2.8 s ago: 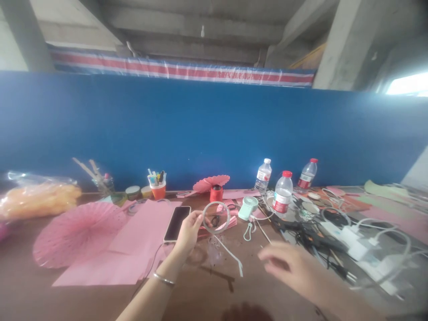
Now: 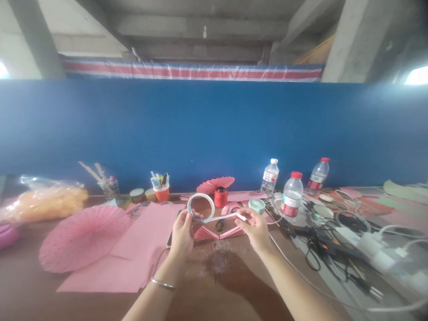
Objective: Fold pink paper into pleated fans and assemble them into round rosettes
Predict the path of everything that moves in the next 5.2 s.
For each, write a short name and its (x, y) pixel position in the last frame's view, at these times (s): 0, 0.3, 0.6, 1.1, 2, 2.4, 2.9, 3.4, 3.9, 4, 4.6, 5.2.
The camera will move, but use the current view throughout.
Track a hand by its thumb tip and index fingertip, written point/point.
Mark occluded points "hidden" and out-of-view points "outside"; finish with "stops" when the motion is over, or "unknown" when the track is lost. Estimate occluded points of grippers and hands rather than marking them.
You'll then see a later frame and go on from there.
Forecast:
white double-sided tape roll: (201, 208) (202, 208) (188, 205) (189, 203) (200, 207) (198, 207) (191, 214) (198, 226) (182, 218) (181, 216) (184, 212) (194, 200)
left hand: (192, 213)/(193, 211) (192, 214)/(194, 213) (182, 210)/(182, 210) (181, 210)/(181, 209) (190, 212)/(193, 211) (189, 213)/(191, 213) (198, 216)/(200, 214) (215, 236)/(214, 227) (196, 217)/(197, 214) (195, 215)/(194, 212) (195, 215)/(194, 212) (208, 212)/(209, 208)
right hand: (236, 220)/(239, 213) (240, 217)/(240, 215) (242, 219)/(241, 209) (313, 290)/(329, 307) (242, 241)/(238, 219) (235, 220)/(232, 225) (244, 214)/(241, 221) (251, 221)/(253, 232) (259, 216)/(255, 219) (260, 216)/(255, 218) (266, 214)/(263, 208) (215, 212)/(212, 206)

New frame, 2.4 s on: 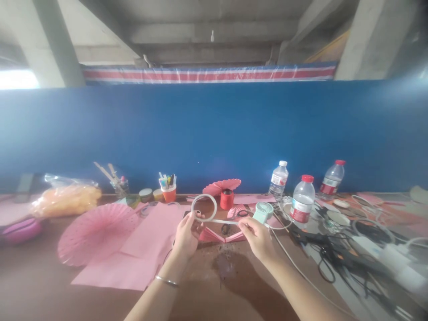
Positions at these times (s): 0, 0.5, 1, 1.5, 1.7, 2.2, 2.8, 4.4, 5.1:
white double-sided tape roll: (204, 209) (197, 215) (203, 227) (188, 219) (188, 217) (190, 212) (200, 201) hidden hidden
pleated pink paper strip: (224, 239) (224, 239) (224, 239) (224, 239) (224, 239) (224, 239) (224, 239) (224, 239) (236, 215)
left hand: (195, 214)/(197, 214) (204, 217)/(206, 215) (221, 238)/(220, 230) (203, 218)/(203, 215) (201, 216)/(200, 214) (201, 216)/(201, 213) (215, 214)/(215, 210) unknown
right hand: (242, 224)/(239, 229) (251, 217)/(248, 225) (259, 225)/(261, 236) (267, 220)/(262, 223) (269, 221)/(263, 222) (275, 218)/(271, 212) (222, 214)/(218, 208) (257, 213)/(250, 200) (217, 198)/(221, 185)

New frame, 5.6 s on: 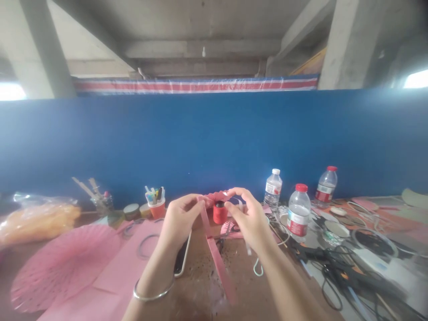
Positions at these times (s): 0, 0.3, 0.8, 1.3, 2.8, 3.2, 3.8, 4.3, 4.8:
pleated pink paper strip: (211, 239) (201, 241) (220, 219) (219, 211) (223, 207) (224, 207) (225, 207) (210, 207) (198, 209)
left hand: (205, 201)/(208, 200) (210, 203)/(214, 198) (216, 211)/(214, 206) (214, 206)/(218, 200) (219, 209)/(223, 202) (219, 209)/(223, 202) (219, 210)/(225, 203) (200, 202)/(203, 195) (171, 195)/(172, 187)
right hand: (226, 203)/(226, 198) (232, 208)/(228, 211) (238, 204)/(236, 209) (223, 210)/(223, 217) (222, 208)/(227, 207) (221, 208)/(226, 208) (221, 207)/(227, 208) (214, 214)/(217, 210) (210, 216)/(210, 225)

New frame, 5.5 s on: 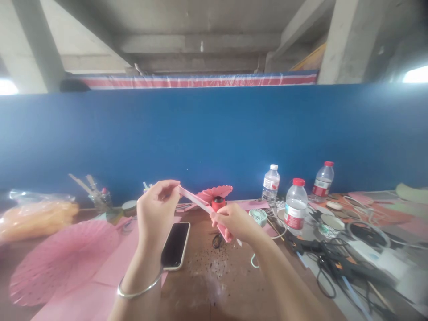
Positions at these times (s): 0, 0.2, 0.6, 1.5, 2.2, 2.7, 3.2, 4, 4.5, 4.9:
pleated pink paper strip: (204, 206) (203, 205) (208, 228) (218, 279) (223, 275) (218, 284) (221, 284) (220, 284) (221, 284) (215, 281)
left hand: (176, 189)/(178, 183) (171, 189)/(173, 182) (185, 220)/(191, 215) (191, 294)/(201, 298) (205, 305)/(213, 280) (193, 308)/(197, 306) outside/(213, 285) outside/(221, 282) outside/(225, 290) (222, 317)/(220, 279)
right hand: (213, 213)/(216, 230) (213, 211)/(218, 230) (232, 237)/(242, 251) (243, 273)/(258, 278) (240, 269)/(258, 274) (240, 276)/(252, 288) (245, 276)/(261, 291) (245, 275)/(257, 290) (244, 277)/(257, 292) (235, 274)/(249, 290)

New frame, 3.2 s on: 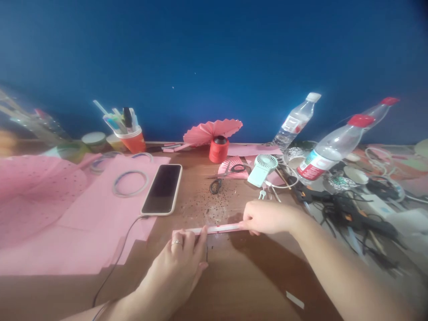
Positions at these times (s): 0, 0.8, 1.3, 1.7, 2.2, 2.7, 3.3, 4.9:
left hand: (203, 261)/(205, 229) (212, 267)/(214, 227) (223, 266)/(218, 233) (214, 254)/(213, 224) (218, 259)/(216, 223) (219, 260)/(222, 225) (220, 257)/(225, 223) (214, 238)/(214, 212)
right hand: (243, 225)/(258, 237) (243, 225)/(255, 238) (241, 225)/(254, 237) (232, 223)/(245, 236) (238, 220)/(248, 233) (241, 222)/(250, 234) (239, 222)/(250, 232) (242, 205)/(242, 209)

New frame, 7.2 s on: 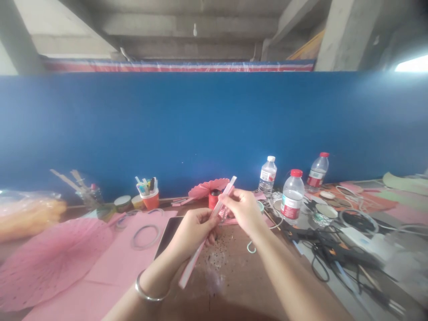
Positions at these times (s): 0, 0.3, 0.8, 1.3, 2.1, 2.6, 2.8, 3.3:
pleated pink paper strip: (209, 226) (226, 208) (227, 192) (216, 201) (208, 207) (209, 207) (209, 209) (210, 211)
left hand: (220, 216)/(219, 228) (219, 219)/(225, 226) (210, 207)/(220, 216) (198, 203)/(196, 198) (203, 205)/(207, 209) (205, 208)/(207, 218) (203, 212)/(206, 221) (201, 214)/(206, 221)
right hand: (221, 195)/(225, 204) (249, 178)/(247, 186) (219, 198)/(221, 208) (206, 205)/(205, 232) (216, 206)/(212, 206) (216, 210)/(208, 211) (216, 210)/(209, 215) (216, 212)/(211, 219)

